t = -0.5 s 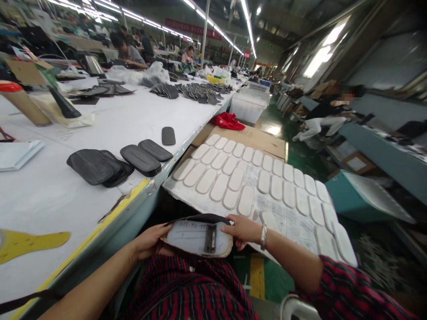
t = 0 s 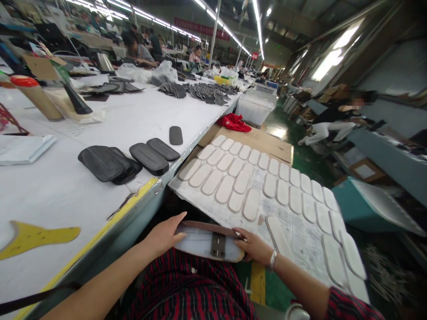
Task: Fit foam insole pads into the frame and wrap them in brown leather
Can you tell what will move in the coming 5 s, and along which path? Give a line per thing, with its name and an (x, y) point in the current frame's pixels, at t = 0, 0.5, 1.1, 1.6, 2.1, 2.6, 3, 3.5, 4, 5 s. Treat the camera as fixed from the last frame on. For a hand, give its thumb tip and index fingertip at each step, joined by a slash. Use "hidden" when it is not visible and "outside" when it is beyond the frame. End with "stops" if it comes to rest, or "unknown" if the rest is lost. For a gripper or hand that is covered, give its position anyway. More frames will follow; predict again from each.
brown leather sleeve: (208, 229) (207, 258) stops
left hand: (187, 233)/(190, 216) (195, 226)/(195, 225) (179, 232)/(171, 248) (191, 231)/(185, 221) (177, 234)/(171, 245) (176, 234)/(176, 242) (180, 231)/(174, 243) (180, 228)/(176, 240) (192, 223)/(190, 219) (184, 236)/(177, 221)
right hand: (237, 242)/(232, 228) (226, 231)/(225, 233) (243, 245)/(242, 248) (239, 254)/(242, 257) (245, 249)/(245, 254) (242, 246)/(241, 262) (243, 250)/(242, 258) (243, 247)/(243, 256) (242, 251)/(245, 256) (236, 253)/(238, 254)

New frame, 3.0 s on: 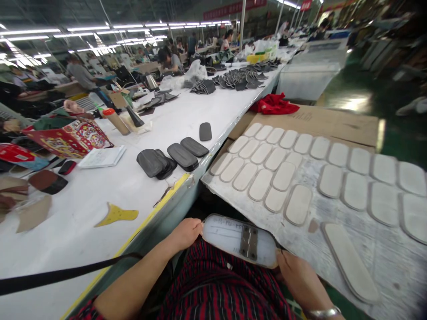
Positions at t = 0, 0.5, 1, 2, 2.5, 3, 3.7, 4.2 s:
translucent oval frame with metal hinge: (240, 240) (239, 238) (236, 238) (235, 239) (235, 239) (240, 242) (233, 246) (231, 244)
brown leather sleeve: (237, 258) (237, 256) (236, 255) (235, 256) (235, 257) (239, 260) (229, 255) (228, 255)
white oval foam pad: (350, 261) (350, 261) (350, 261) (350, 261) (347, 253) (313, 257) (232, 240) (231, 238)
left hand: (205, 224)/(200, 235) (205, 222)/(203, 233) (217, 218)/(216, 214) (209, 230)/(205, 214) (204, 222)/(202, 212) (208, 238)/(206, 224) (206, 245)/(207, 223) (205, 233)/(202, 217)
right hand: (279, 258)/(277, 267) (278, 255)/(279, 266) (276, 260)/(281, 267) (267, 260)/(271, 262) (342, 270)/(363, 270) (335, 285)/(312, 246) (254, 262)/(245, 233) (253, 259)/(243, 234)

